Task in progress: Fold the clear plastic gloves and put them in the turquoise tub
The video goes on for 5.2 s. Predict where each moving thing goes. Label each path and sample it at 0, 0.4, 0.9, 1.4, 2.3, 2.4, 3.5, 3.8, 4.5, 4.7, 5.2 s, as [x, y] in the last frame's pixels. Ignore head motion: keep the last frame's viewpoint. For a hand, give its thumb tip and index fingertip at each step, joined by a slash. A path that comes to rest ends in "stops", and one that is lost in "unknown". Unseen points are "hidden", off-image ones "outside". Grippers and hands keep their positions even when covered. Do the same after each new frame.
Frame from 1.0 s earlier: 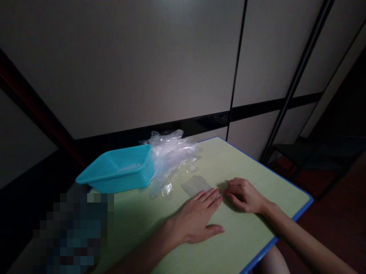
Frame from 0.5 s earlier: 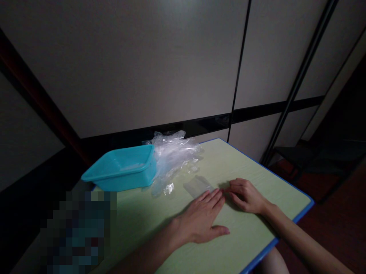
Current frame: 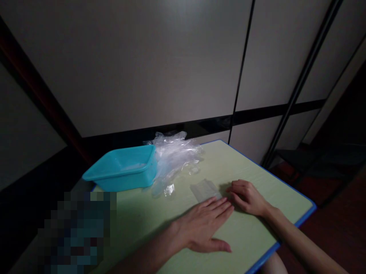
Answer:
folded clear plastic glove: [206, 193] [207, 194] [203, 192] [206, 197] [212, 203] [212, 203] [210, 197] [211, 195] [208, 193] stops
left hand: [236, 255]/[235, 210] [241, 261]/[236, 212] [240, 262]/[241, 217] [240, 262]/[241, 216] [193, 211]/[199, 202] [190, 211]/[197, 202] [200, 220]/[206, 206] [201, 207]/[198, 184] [198, 198]/[191, 179] stops
right hand: [231, 193]/[228, 198] [231, 193]/[227, 198] [211, 202]/[204, 206] [191, 183]/[187, 187] [230, 208]/[230, 214] [233, 212]/[235, 218] [226, 205]/[225, 208] [216, 186]/[218, 189] [213, 187]/[216, 185] [215, 186]/[217, 183] [215, 186]/[212, 184]

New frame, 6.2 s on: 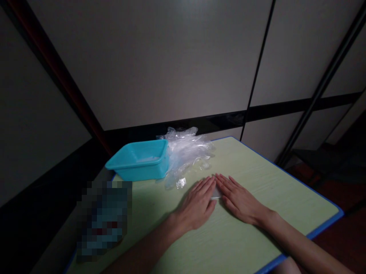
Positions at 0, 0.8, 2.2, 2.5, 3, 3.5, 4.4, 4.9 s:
folded clear plastic glove: [216, 191] [218, 191] [218, 188] [222, 189] [220, 191] [221, 194] [217, 191] [174, 143]
left hand: [215, 202]/[219, 182] [218, 211]/[218, 185] [215, 204]/[217, 188] [213, 191]/[211, 196] [213, 185]/[209, 192] [210, 184]/[207, 192] [204, 186]/[202, 193] [162, 181]/[168, 169]
right hand: [223, 199]/[214, 181] [221, 202]/[214, 181] [230, 194]/[225, 194] [229, 180]/[229, 184] [224, 186]/[222, 170] [223, 189]/[220, 171] [219, 185]/[215, 187] [174, 140]/[172, 141]

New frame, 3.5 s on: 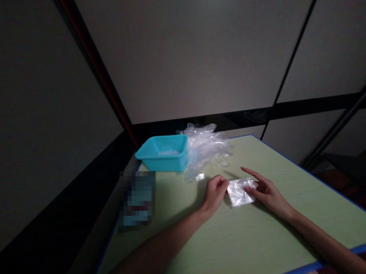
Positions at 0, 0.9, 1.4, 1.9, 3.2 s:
folded clear plastic glove: [241, 192] [237, 188] [195, 137] [168, 141] [158, 156]
left hand: [230, 181]/[226, 188] [223, 182]/[221, 188] [185, 173]/[190, 162] [173, 184]/[177, 166] [176, 187]/[178, 165]
right hand: [244, 187]/[240, 168] [240, 182]/[234, 184] [196, 135]/[194, 136] [171, 139]/[162, 134] [169, 148]/[158, 149]

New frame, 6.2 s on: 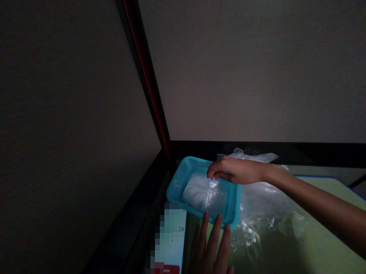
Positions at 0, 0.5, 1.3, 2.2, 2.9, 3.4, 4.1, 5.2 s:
clear plastic glove: hidden hidden [274, 198] [315, 207] outside outside outside outside
left hand: [221, 258]/[230, 228] [219, 246]/[232, 219] [250, 251]/[263, 224] [270, 223]/[266, 204] [278, 269]/[287, 249] outside outside outside
right hand: [217, 176]/[210, 184] [317, 229]/[303, 229] [298, 223]/[290, 222] outside/[365, 187] outside outside/[303, 244] outside/[317, 229] outside

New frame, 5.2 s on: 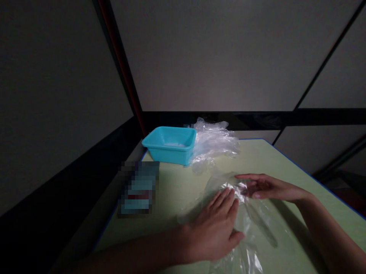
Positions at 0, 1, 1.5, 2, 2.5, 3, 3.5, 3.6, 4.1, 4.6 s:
clear plastic glove: [237, 215] [242, 219] [241, 209] [243, 210] [241, 209] [241, 208] [243, 209] [243, 209] [246, 208] [241, 207]
left hand: [247, 239]/[243, 204] [227, 209]/[230, 191] [211, 198]/[208, 178] [217, 202]/[214, 182] [217, 205]/[211, 182] [214, 208]/[208, 179] [217, 190]/[215, 175] [217, 193]/[218, 176] [218, 195]/[215, 178] [217, 195]/[215, 177]
right hand: [255, 198]/[235, 179] [232, 186]/[226, 166] [245, 177]/[245, 159] [215, 204]/[207, 179] [228, 195]/[221, 173] [237, 186]/[234, 167] [222, 189]/[217, 168] [213, 196]/[208, 172] [222, 203]/[214, 177] [238, 188]/[231, 169]

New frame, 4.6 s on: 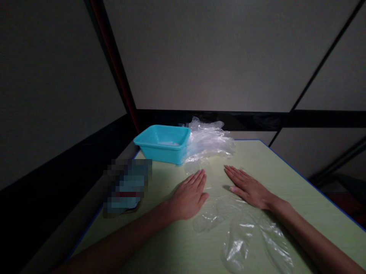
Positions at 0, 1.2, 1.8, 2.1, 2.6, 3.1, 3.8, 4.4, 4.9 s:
left hand: [208, 196]/[207, 178] [229, 233]/[218, 196] [232, 237]/[216, 195] [233, 240]/[215, 195] [234, 238]/[215, 194] [230, 238]/[217, 195] outside/[298, 268] outside outside
right hand: [229, 190]/[224, 170] [227, 187]/[227, 168] [246, 170]/[248, 158] [211, 192]/[208, 175] [220, 190]/[220, 171] [236, 178]/[236, 163] [235, 178]/[236, 163] [253, 169]/[252, 156] [244, 192]/[243, 170]

